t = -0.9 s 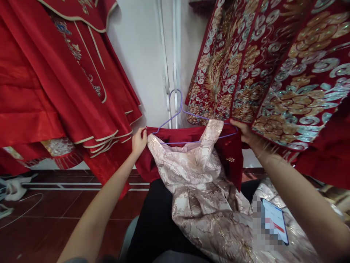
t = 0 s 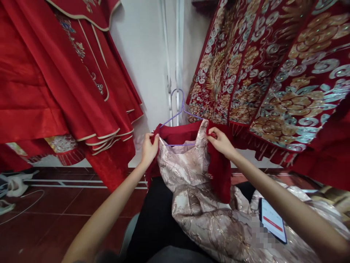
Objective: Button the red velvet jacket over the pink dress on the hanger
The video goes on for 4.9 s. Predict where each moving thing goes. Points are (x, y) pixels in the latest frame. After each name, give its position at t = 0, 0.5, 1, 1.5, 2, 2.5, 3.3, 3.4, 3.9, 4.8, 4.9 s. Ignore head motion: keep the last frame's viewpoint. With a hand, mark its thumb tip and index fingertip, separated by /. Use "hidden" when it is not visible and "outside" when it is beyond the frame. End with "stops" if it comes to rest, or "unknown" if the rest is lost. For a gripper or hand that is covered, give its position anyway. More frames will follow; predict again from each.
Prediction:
red velvet jacket: (186, 136) (195, 147) (193, 156) (192, 155) (193, 156) (192, 153) (192, 151) stops
left hand: (159, 135)/(155, 136) (184, 138)/(183, 139) (180, 145)/(178, 143) (182, 146)/(183, 143) (183, 145)/(184, 145) (183, 145)/(185, 141) (175, 158)/(181, 162) (176, 160)/(179, 162) (185, 166)/(180, 161) (168, 158)/(164, 153) (168, 158)/(164, 152)
right hand: (205, 135)/(210, 135) (195, 156)/(199, 152) (188, 149)/(187, 146) (188, 142)/(185, 140) (187, 143)/(189, 139) (186, 152)/(190, 139) (186, 164)/(184, 160) (184, 164)/(181, 161) (190, 165)/(189, 162) (176, 157)/(172, 154) (175, 154)/(171, 151)

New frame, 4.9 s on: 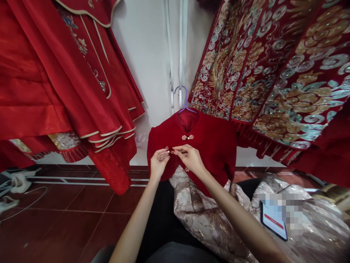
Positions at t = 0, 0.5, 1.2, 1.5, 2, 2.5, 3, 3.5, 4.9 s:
left hand: (170, 156)/(166, 151) (170, 153)/(168, 150) (160, 167)/(161, 167) (169, 176)/(165, 172) (174, 177)/(173, 174) (175, 176)/(173, 173) (171, 176)/(171, 172) (176, 177)/(176, 174) (177, 149)/(179, 151)
right hand: (177, 152)/(173, 149) (172, 150)/(169, 148) (188, 174)/(187, 170) (184, 178)/(185, 173) (183, 178)/(181, 176) (177, 173)/(175, 171) (180, 169)/(179, 168) (180, 175)/(181, 173) (194, 187)/(194, 180)

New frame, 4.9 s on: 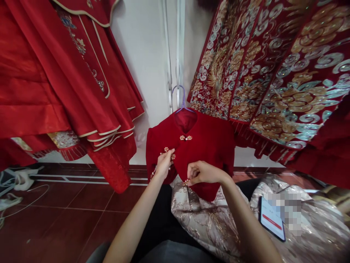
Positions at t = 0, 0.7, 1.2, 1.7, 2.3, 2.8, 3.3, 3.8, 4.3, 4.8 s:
red velvet jacket: (191, 150) (192, 150) (191, 150) (183, 130) (181, 128) (180, 128) (183, 132) (155, 166) stops
pink brocade dress: (200, 216) (200, 216) (200, 216) (200, 216) (200, 216) (200, 216) (200, 216) (199, 190) (200, 194) (200, 196)
left hand: (174, 149)/(177, 150) (189, 139)/(187, 138) (186, 140)/(183, 139) (161, 130)/(158, 131) (157, 131)/(156, 133) (156, 130)/(156, 130) (154, 133)/(156, 133) (151, 130)/(154, 130) (159, 139)/(165, 140) (158, 132)/(161, 137)
right hand: (190, 186)/(191, 179) (204, 182)/(203, 176) (186, 127)/(182, 120) (202, 127)/(207, 115) (192, 135)/(210, 125) (206, 124)/(220, 117) (214, 125)/(222, 128) (223, 117)/(222, 121) (222, 149)/(222, 151) (242, 146)/(239, 147)

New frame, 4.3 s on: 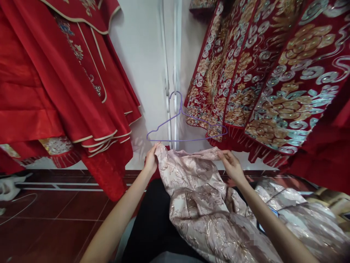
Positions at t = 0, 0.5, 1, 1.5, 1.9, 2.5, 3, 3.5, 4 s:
left hand: (157, 144)/(162, 145) (155, 137)/(158, 142) (155, 138)/(158, 142) (158, 139)/(163, 144) (140, 146)/(141, 146) (137, 149)/(138, 147) (139, 143)/(140, 143) (137, 147)/(138, 147) (152, 133)/(153, 132)
right hand: (219, 154)/(219, 156) (238, 151)/(235, 152) (236, 146)/(233, 148) (209, 128)/(208, 129) (210, 125)/(210, 127) (211, 124)/(211, 126) (212, 123)/(211, 125) (211, 123)/(211, 126) (211, 125)/(210, 128)

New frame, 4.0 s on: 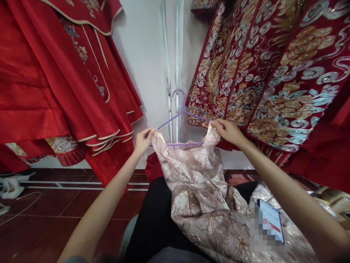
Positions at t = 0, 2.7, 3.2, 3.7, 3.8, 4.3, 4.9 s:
red velvet jacket: (153, 168) (179, 142) (181, 137) (185, 138) (184, 136) (185, 136) (189, 154)
pink brocade dress: (199, 197) (198, 217) stops
left hand: (154, 132)/(155, 131) (138, 133)/(139, 134) (138, 128)/(136, 129) (151, 138)/(149, 138) (150, 130)/(148, 133) (159, 146)/(160, 148) (173, 151)/(171, 151)
right hand: (212, 124)/(212, 127) (210, 134)/(210, 134) (224, 126)/(223, 128) (222, 122)/(226, 121) (225, 116)/(228, 119) (209, 131)/(212, 136) (184, 151)/(188, 153)

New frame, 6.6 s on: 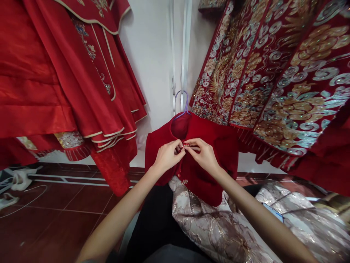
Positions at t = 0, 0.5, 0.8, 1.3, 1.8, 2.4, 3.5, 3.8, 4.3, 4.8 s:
red velvet jacket: (191, 159) (191, 159) (191, 158) (189, 156) stops
left hand: (183, 151)/(183, 151) (183, 149)/(183, 151) (183, 150)/(183, 152) (184, 155)/(183, 149) (186, 152)/(184, 147) (173, 159)/(171, 154) (167, 159)/(165, 156) (168, 159)/(166, 155) (166, 159)/(165, 156) (165, 159)/(164, 155)
right hand: (187, 147)/(185, 144) (185, 148)/(188, 140) (186, 149)/(187, 141) (189, 155)/(195, 146) (189, 162)/(191, 155) (191, 171)/(186, 164) (171, 157)/(167, 154) (171, 157)/(167, 156) (169, 157)/(166, 156) (172, 158)/(169, 151)

